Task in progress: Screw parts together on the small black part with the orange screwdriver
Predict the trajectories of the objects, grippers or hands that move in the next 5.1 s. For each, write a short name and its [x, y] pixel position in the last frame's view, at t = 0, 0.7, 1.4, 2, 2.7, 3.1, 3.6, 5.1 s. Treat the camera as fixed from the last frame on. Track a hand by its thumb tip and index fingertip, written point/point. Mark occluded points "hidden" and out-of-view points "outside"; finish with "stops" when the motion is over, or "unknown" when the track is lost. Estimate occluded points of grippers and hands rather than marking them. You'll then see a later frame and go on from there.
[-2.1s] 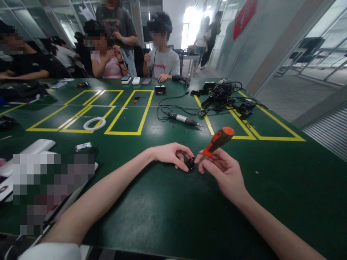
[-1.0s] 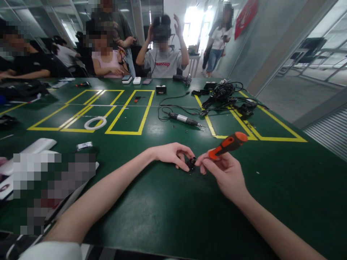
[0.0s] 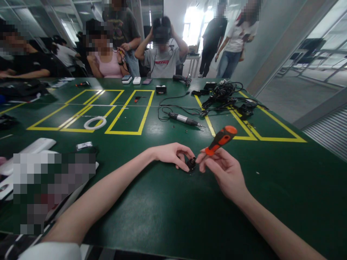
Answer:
orange and black screwdriver: [217, 143] [219, 148] [217, 145] [216, 144] [220, 151] [221, 145] [220, 146] [221, 149]
right hand: [204, 158]/[202, 156] [198, 160]/[201, 162] [200, 158]/[199, 163] [204, 158]/[200, 161] [198, 161]/[201, 163] [201, 158]/[202, 158] [198, 159]/[202, 158] [199, 159]/[202, 161]

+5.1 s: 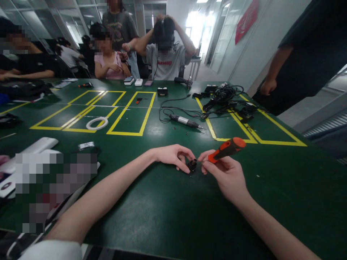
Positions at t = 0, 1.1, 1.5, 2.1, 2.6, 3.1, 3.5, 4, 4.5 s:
orange and black screwdriver: [222, 152] [218, 145] [220, 152] [216, 148] [217, 151] [218, 151] [222, 153] [220, 154] [226, 152]

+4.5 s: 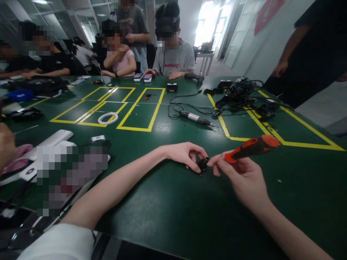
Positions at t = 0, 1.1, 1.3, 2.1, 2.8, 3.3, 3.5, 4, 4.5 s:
orange and black screwdriver: [244, 151] [228, 146] [230, 141] [229, 145] [236, 146] [239, 156] [236, 150] [237, 146] [238, 146]
left hand: [201, 176]/[207, 165] [203, 179]/[201, 169] [204, 177]/[198, 164] [200, 170]/[196, 163] [200, 171]/[189, 166] stops

